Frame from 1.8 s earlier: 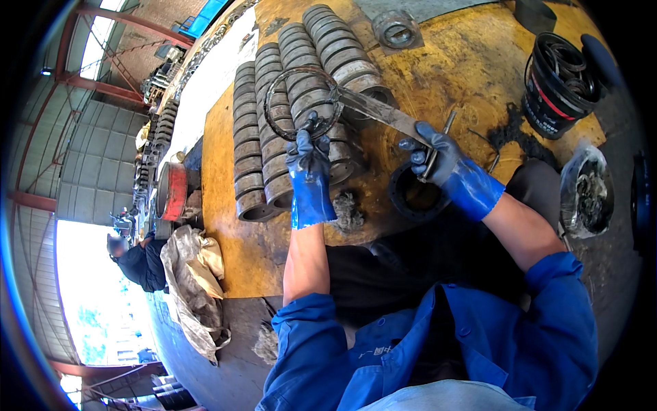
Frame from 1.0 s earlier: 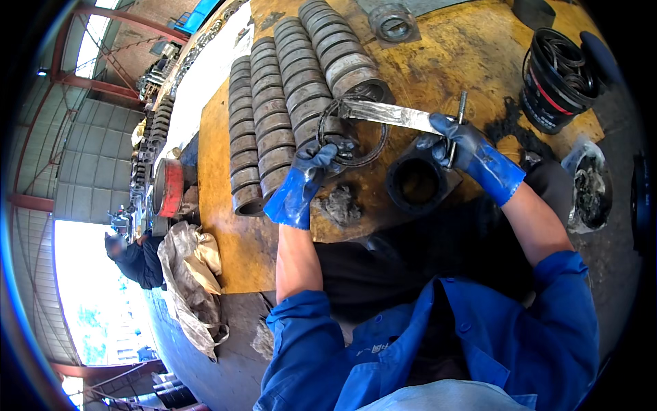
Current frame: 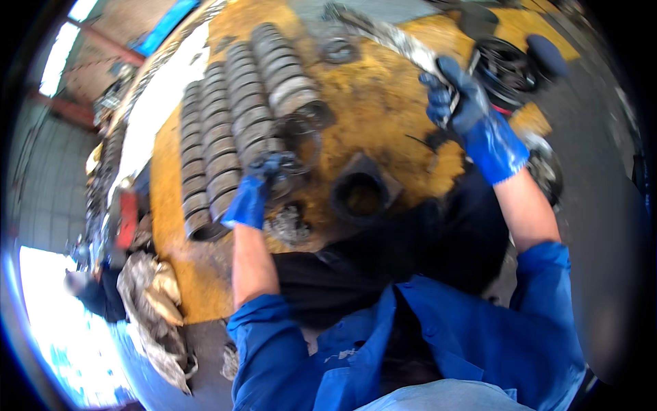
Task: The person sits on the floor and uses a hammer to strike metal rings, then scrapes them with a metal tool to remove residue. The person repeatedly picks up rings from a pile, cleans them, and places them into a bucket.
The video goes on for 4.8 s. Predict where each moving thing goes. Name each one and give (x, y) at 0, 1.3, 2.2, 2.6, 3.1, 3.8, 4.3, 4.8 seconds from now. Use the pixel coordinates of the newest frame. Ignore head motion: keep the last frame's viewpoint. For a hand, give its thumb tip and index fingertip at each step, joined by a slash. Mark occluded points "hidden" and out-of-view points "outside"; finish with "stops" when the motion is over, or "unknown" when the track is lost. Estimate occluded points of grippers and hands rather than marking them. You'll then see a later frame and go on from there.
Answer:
dark metal ring: (295, 145) (286, 163) (289, 157) (280, 132) (228, 122) (204, 132) (202, 148) (217, 149)
flat metal scraper with crosswise bolt: (395, 41) (516, 199) (550, 234) (581, 202) (329, 79) (275, 132) (274, 147) (291, 144)
left hand: (275, 163)/(284, 156) (270, 168)/(278, 168) (270, 168)/(279, 167) (267, 166)/(266, 153) (228, 150)/(232, 141) (233, 129)/(242, 111) (228, 143)/(237, 126) (232, 155)/(238, 143)
right hand: (445, 61)/(424, 64) (511, 225)/(514, 214) (555, 253)/(550, 249) (580, 208)/(576, 198) (374, 86)/(350, 89) (302, 138)/(288, 138) (308, 156)/(289, 163) (324, 146)/(306, 164)

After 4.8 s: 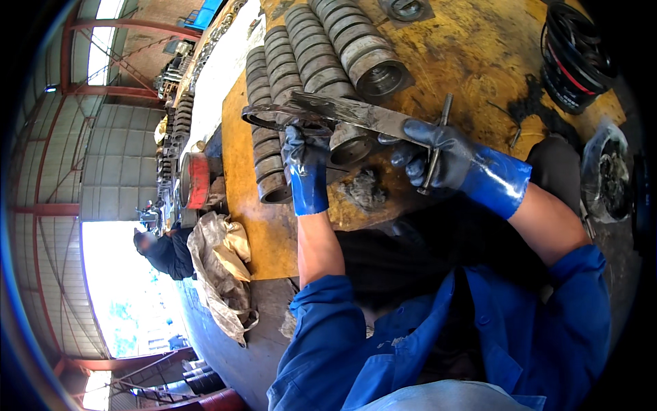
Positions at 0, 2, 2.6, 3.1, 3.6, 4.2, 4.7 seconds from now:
dark metal ring: (287, 118) (375, 104) (367, 109) (351, 103) (366, 112) (391, 142) (371, 118)
flat metal scraper with crosswise bolt: (368, 117) (426, 91) (416, 95) (421, 95) (422, 94) (419, 125) (440, 98)
left hand: (304, 124)/(310, 111) (359, 120)/(359, 122) (352, 121)/(358, 120) (337, 119)/(344, 114) (346, 126)/(352, 123) (362, 147)/(365, 143) (353, 129)/(356, 128)
right hand: (404, 121)/(384, 140) (443, 93)/(422, 97) (442, 92)/(423, 104) (453, 91)/(439, 104) (458, 89)/(443, 102) (453, 107)/(450, 127) (465, 91)/(458, 107)

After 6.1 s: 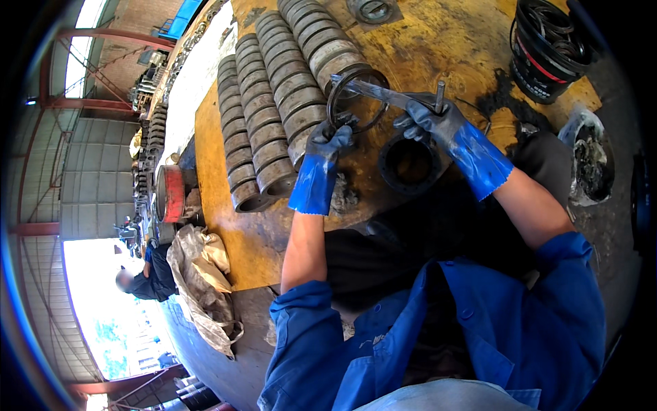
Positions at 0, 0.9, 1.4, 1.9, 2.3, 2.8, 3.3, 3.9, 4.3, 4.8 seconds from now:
dark metal ring: (358, 100) (346, 125) (340, 123) (331, 114) (325, 123) (332, 127) (331, 129) (332, 130) (343, 134) (319, 121)
flat metal scraper with crosswise bolt: (388, 97) (371, 125) (373, 151) (371, 139) (381, 103) (367, 115) (366, 116) (383, 112) (390, 113) (382, 120)
left hand: (348, 129)/(348, 119) (344, 109)/(322, 106) (329, 108)/(316, 111) (308, 113)/(311, 117) (316, 131)/(311, 130) (323, 129)/(317, 124) (322, 129)/(313, 128) (315, 128)/(308, 127) (324, 131)/(313, 126) (305, 123)/(302, 120)
right hand: (407, 100)/(397, 102) (386, 136)/(376, 125) (392, 159)/(388, 156) (392, 144)/(386, 138) (407, 119)/(399, 107) (386, 122)/(380, 123) (390, 118)/(383, 122) (409, 121)/(400, 111) (416, 123)/(406, 112) (407, 130)/(405, 135)

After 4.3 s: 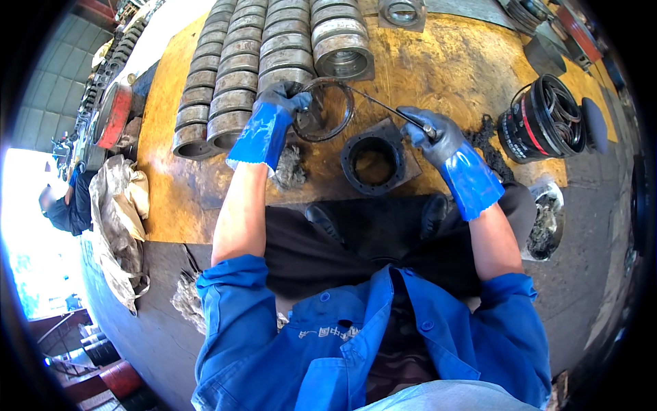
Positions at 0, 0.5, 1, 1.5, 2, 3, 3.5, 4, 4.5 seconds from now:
dark metal ring: (322, 109) (307, 86) (300, 59) (315, 47) (333, 89) (284, 37) (291, 32) (316, 31) (349, 74)
flat metal scraper with crosswise bolt: (388, 108) (376, 112) (358, 111) (371, 104) (384, 98) (360, 97) (367, 92) (381, 74) (385, 87)
left hand: (306, 99)/(294, 89) (293, 82)/(291, 78) (288, 74)/(288, 72) (284, 73)/(285, 69) (306, 93)/(303, 92) (267, 77)/(268, 65) (272, 77)/(273, 63) (287, 76)/(285, 63) (306, 95)/(309, 88)
right hand: (411, 128)/(404, 114) (396, 131)/(393, 135) (382, 125)/(370, 131) (399, 113)/(381, 118) (402, 112)/(392, 107) (395, 116)/(382, 114) (414, 130)/(384, 109) (420, 104)/(400, 97) (425, 102)/(409, 105)

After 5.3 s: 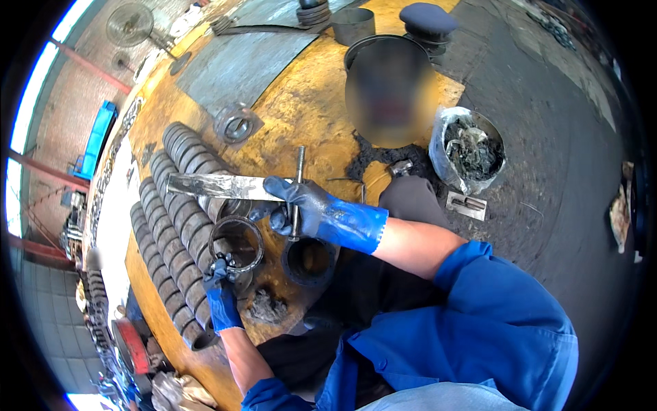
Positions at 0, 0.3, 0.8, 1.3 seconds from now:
dark metal ring: (236, 245) (265, 172) (385, 32) (407, 34)
flat metal scraper with crosswise bolt: (236, 187) (259, 117) (315, 63) (326, 57)
left hand: (219, 259)/(223, 257) (242, 197)/(247, 195) (344, 70)/(351, 68) (287, 139)/(295, 136)
right hand: (266, 180)/(253, 192) (306, 126)/(280, 133) (357, 89)/(333, 88) (370, 84)/(344, 80)

